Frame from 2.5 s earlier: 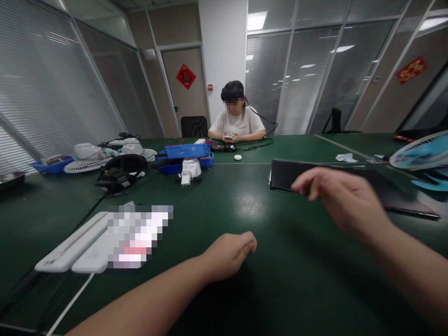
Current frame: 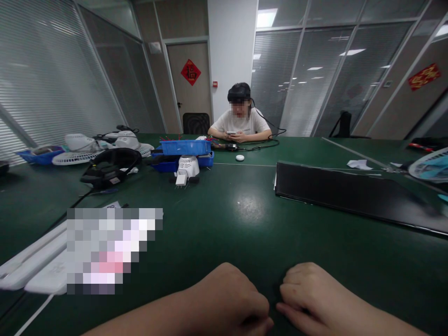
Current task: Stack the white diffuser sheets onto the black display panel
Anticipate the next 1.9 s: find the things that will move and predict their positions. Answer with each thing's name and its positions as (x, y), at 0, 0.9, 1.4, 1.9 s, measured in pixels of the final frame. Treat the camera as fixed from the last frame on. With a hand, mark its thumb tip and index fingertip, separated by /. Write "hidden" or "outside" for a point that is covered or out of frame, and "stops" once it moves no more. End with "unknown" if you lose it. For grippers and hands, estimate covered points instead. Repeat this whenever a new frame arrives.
left hand: (262, 330)/(243, 326) (262, 326)/(245, 323) (256, 315)/(240, 313) (264, 288)/(250, 296)

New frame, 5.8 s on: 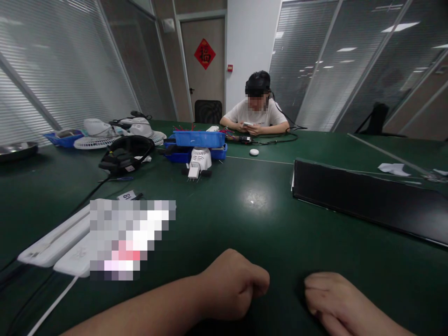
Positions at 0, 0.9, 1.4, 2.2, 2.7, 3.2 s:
black display panel: (371, 196) (371, 196) (370, 197) (380, 201) (373, 200) (376, 195)
left hand: (243, 293)/(248, 301) (246, 237)/(253, 238) (306, 187)/(298, 184) (314, 185)/(305, 183) (302, 174)/(297, 177) (311, 177)/(308, 173)
right hand: (310, 306)/(319, 326) outside outside outside outside outside

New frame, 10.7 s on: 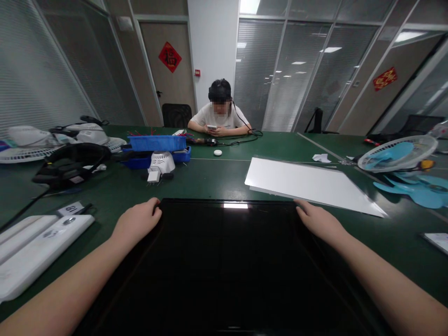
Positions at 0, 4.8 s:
left hand: (159, 207)/(159, 205) (175, 203)/(177, 197)
right hand: (298, 208)/(295, 202) (316, 195)/(322, 189)

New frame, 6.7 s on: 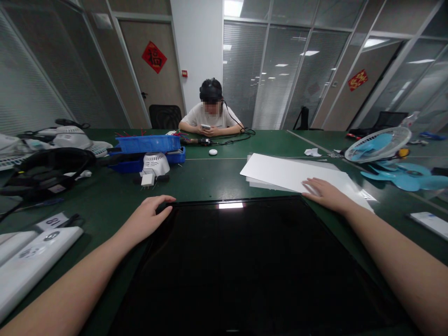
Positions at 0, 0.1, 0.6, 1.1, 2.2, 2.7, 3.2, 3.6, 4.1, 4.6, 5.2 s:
white diffuser sheet: (298, 176) (297, 177) (297, 178) hidden (297, 178) (295, 176) (277, 181) (252, 202) (247, 209) (253, 201) (254, 204)
left hand: (173, 206)/(175, 201) (173, 206)/(175, 202) (174, 206)/(176, 202) (200, 202)/(206, 199) (244, 172)/(247, 158) (240, 164)/(243, 165) (220, 193)/(224, 193) (187, 229)/(193, 226) (183, 221)/(184, 223) (167, 206)/(169, 210) (160, 205)/(158, 197)

